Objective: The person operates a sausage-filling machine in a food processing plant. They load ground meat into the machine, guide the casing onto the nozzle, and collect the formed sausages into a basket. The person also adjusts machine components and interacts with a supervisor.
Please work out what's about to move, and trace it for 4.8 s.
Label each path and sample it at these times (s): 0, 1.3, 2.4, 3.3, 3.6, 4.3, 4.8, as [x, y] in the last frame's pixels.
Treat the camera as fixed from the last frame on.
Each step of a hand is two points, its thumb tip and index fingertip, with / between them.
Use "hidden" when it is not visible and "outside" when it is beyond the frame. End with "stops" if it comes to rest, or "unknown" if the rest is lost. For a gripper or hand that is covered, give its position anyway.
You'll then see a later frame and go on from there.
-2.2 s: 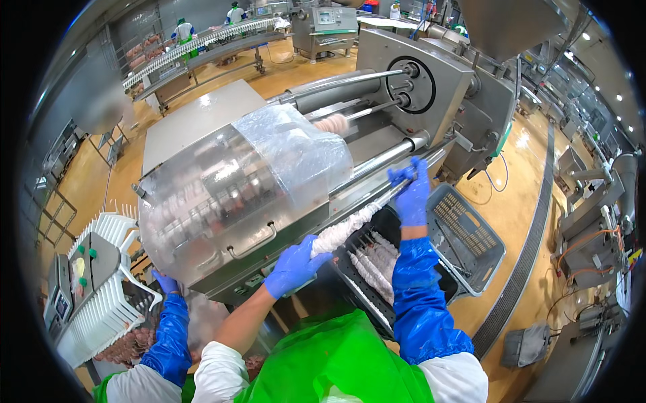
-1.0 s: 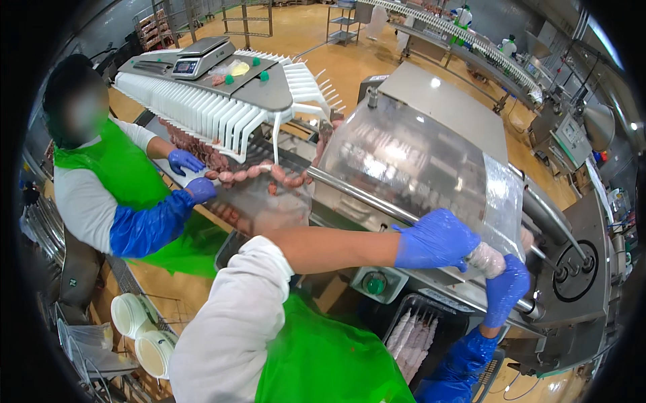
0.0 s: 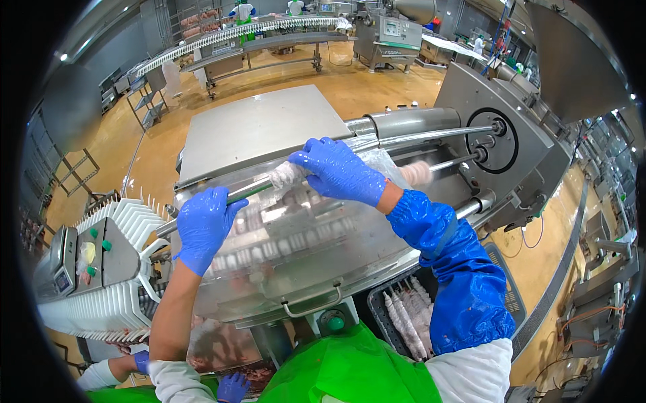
pale bunched sausage casing: [288, 175] [440, 139] [429, 138] [438, 136] [446, 138] stops
steel casing rod: [227, 199] [394, 170] hidden hidden hidden hidden hidden
left hand: [244, 204]/[222, 204] [250, 197]/[245, 178] [345, 155]/[342, 151] [238, 189]/[231, 191] [239, 191]/[231, 193] [240, 185]/[231, 190] [252, 180]/[246, 184]
right hand: [313, 179]/[294, 162] [422, 193]/[436, 190] [419, 147]/[421, 128] [433, 147]/[441, 129] [393, 210]/[390, 209] [403, 190]/[403, 186] [424, 200]/[427, 191]

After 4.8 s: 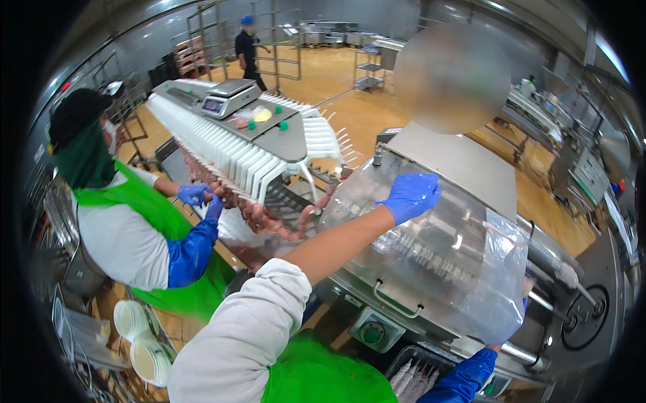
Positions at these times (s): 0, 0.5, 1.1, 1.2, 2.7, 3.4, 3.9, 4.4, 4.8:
left hand: [439, 186]/[432, 186] [433, 191]/[424, 189] [425, 184]/[415, 183] [425, 185]/[415, 183] [439, 193]/[432, 193] [435, 194]/[427, 190] [426, 187]/[417, 185] [431, 187]/[421, 186] [432, 188]/[422, 187]
right hand: [509, 317]/[516, 313] [481, 320]/[485, 320] [479, 321]/[484, 318] [478, 321]/[484, 319] [491, 325]/[502, 323] [477, 325]/[490, 323] stops

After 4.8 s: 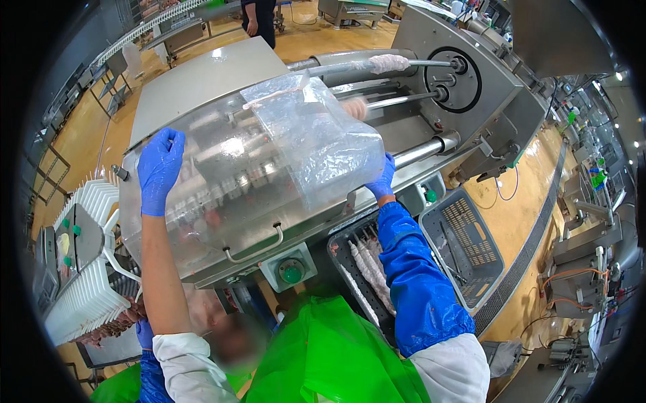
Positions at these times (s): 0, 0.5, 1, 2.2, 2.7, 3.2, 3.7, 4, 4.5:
left hand: [179, 134]/[174, 142] [180, 134]/[175, 142] [177, 136]/[171, 144] [181, 137]/[177, 143] [181, 132]/[177, 140] [181, 132]/[177, 137] [186, 131]/[185, 137] [185, 126]/[175, 125] [212, 13]/[203, 8]
right hand: [358, 168]/[362, 162] [359, 167]/[361, 163] [355, 169]/[358, 163] [356, 168]/[359, 164] [403, 148]/[412, 137] [403, 143]/[409, 129] [373, 158]/[376, 146] [356, 161]/[361, 155] [358, 167]/[363, 163]

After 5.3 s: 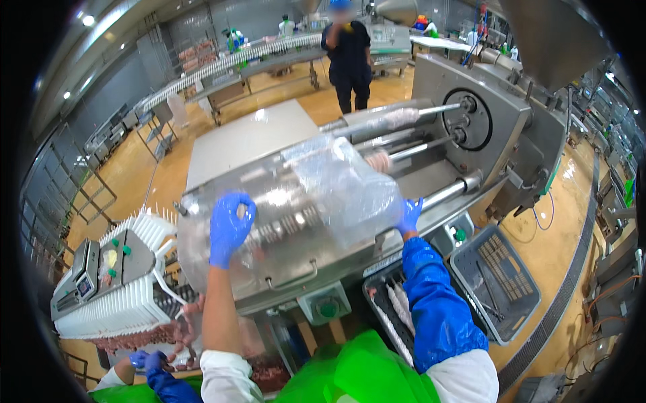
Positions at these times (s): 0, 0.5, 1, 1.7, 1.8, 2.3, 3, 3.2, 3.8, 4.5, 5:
right hand: [392, 209]/[394, 208] [387, 211]/[389, 210] [386, 209]/[388, 202] [397, 196]/[404, 175] [394, 194]/[398, 174] [373, 180]/[365, 177] [385, 192]/[382, 183] [381, 194]/[379, 184] [382, 193]/[381, 184] [381, 192]/[380, 185] [495, 141]/[497, 130]

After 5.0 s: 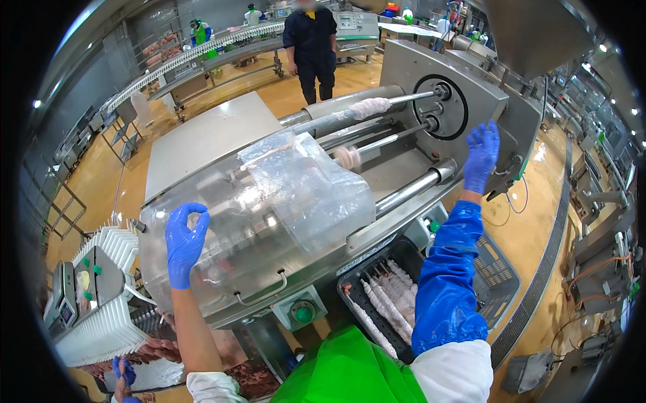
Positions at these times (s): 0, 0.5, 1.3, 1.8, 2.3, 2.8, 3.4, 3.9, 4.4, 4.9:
left hand: [203, 217]/[200, 212] [209, 215]/[205, 211] [212, 213]/[208, 210] [207, 216]/[203, 212] [206, 217]/[203, 214] [206, 218]/[202, 215] [318, 311]/[316, 307] [303, 311]/[300, 310] stops
right hand: [478, 134]/[479, 122] [399, 142]/[408, 107] [404, 187]/[412, 175] [359, 214]/[361, 207] [358, 214]/[360, 207] [358, 214]/[360, 206] [359, 213]/[361, 206] [359, 213]/[361, 206] [359, 214]/[362, 206] [368, 240]/[372, 227]

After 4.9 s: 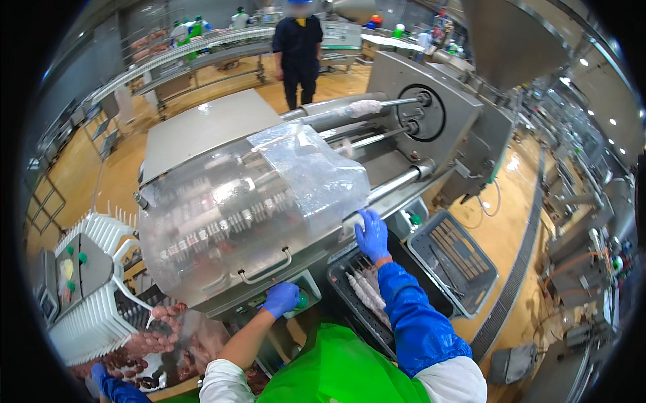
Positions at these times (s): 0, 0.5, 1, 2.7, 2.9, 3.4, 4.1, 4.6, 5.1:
left hand: [297, 298]/[297, 298] [300, 293]/[299, 291] [303, 293]/[301, 289] [353, 359]/[343, 361] [349, 364]/[343, 368] [442, 262]/[435, 271] [462, 232]/[456, 239] [491, 112]/[490, 110] [482, 98]/[475, 96]
right hand: [361, 228]/[364, 216] [385, 354]/[394, 352] [386, 354]/[395, 354] [499, 333]/[495, 333] [502, 302]/[497, 304] [498, 274]/[496, 276] [502, 183]/[500, 185] [483, 75]/[482, 72] [430, 77]/[424, 77]

